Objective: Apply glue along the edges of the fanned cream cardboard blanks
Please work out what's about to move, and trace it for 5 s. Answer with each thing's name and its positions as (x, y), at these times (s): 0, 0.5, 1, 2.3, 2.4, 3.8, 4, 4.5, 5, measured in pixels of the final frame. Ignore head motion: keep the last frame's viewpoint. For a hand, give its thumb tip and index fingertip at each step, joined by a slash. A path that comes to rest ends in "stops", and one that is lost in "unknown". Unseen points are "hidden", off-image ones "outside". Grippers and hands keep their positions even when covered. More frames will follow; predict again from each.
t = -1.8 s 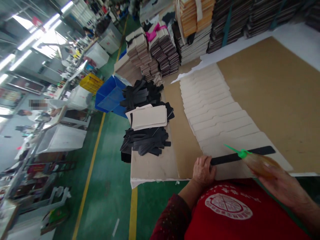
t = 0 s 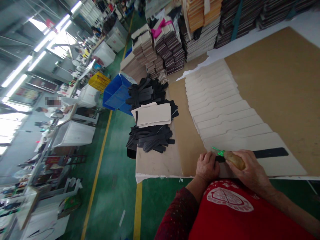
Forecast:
glue bottle with green nozzle: (232, 159) (239, 157) (231, 159) (273, 155) (280, 154) (271, 156) (264, 157) (261, 156) (231, 149)
left hand: (218, 164)/(216, 154) (217, 163)/(216, 154) (217, 163)/(216, 154) (215, 163)/(215, 154) (215, 163)/(215, 154) (215, 163)/(216, 154) (215, 163)/(215, 154) (214, 161)/(213, 153) (206, 156)/(209, 148)
right hand: (229, 162)/(232, 154) (235, 159)/(240, 152) (229, 160)/(231, 154) (266, 155)/(275, 150) (271, 155)/(282, 150) (265, 157)/(274, 152) (257, 157)/(265, 152) (255, 155)/(262, 152) (226, 150)/(232, 145)

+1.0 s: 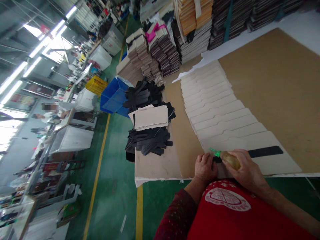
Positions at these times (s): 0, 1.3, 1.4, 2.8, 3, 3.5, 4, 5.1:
glue bottle with green nozzle: (228, 159) (268, 154) (274, 153) (266, 155) (260, 156) (256, 156) (227, 149) (238, 148)
left hand: (215, 164)/(214, 155) (213, 164)/(213, 155) (213, 163)/(213, 155) (213, 163)/(213, 155) (213, 163)/(213, 155) (212, 162)/(211, 153) (204, 156)/(207, 148) (207, 157)/(208, 148)
right hand: (225, 161)/(228, 154) (261, 154)/(270, 149) (266, 154)/(276, 149) (260, 156)/(269, 150) (253, 156)/(260, 151) (250, 154)/(257, 151) (222, 150)/(229, 145) (231, 149)/(238, 143)

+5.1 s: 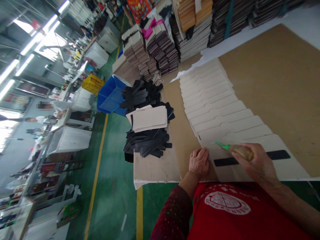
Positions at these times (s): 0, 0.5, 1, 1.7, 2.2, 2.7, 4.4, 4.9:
glue bottle with green nozzle: (239, 151) (249, 149) (252, 150) (264, 147) (293, 141) (287, 144) hidden (226, 138)
left hand: (207, 160)/(209, 151) (208, 160)/(209, 150) (207, 161)/(209, 150) (206, 160)/(209, 151) (205, 160)/(209, 150) (204, 159)/(208, 150) (200, 148)/(203, 140) (202, 149)/(204, 140)
right hand: (233, 152)/(239, 146) (243, 151)/(250, 145) (245, 151)/(253, 145) (255, 147)/(265, 143) (282, 141)/(295, 139) (277, 142)/(287, 140) unknown

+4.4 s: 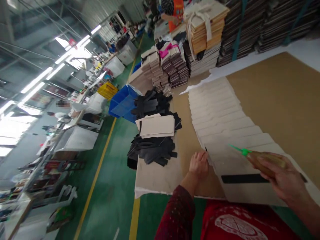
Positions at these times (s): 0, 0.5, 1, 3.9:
glue bottle with green nozzle: hidden (234, 152) (231, 153) (247, 153)

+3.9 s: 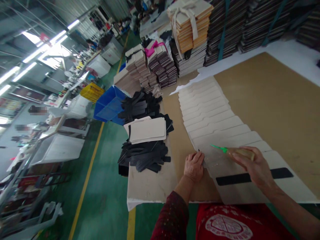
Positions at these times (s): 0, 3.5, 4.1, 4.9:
glue bottle with green nozzle: (240, 153) hidden (248, 128) (227, 131)

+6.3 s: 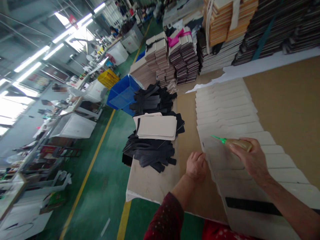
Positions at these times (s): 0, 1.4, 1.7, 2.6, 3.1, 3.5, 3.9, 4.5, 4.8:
glue bottle with green nozzle: (238, 144) (244, 136) (230, 138) (271, 135) (276, 136) (263, 135) (280, 128) (267, 128) (253, 129)
left hand: (203, 160)/(206, 155) (202, 148)/(205, 141) stops
right hand: (230, 145)/(239, 141) (239, 137)/(246, 133) (227, 139)/(233, 134) (262, 136)/(271, 133) (262, 135)/(271, 134) (256, 134)/(266, 132) (267, 127)/(285, 126) (257, 128)/(269, 126) (246, 128)/(257, 124)

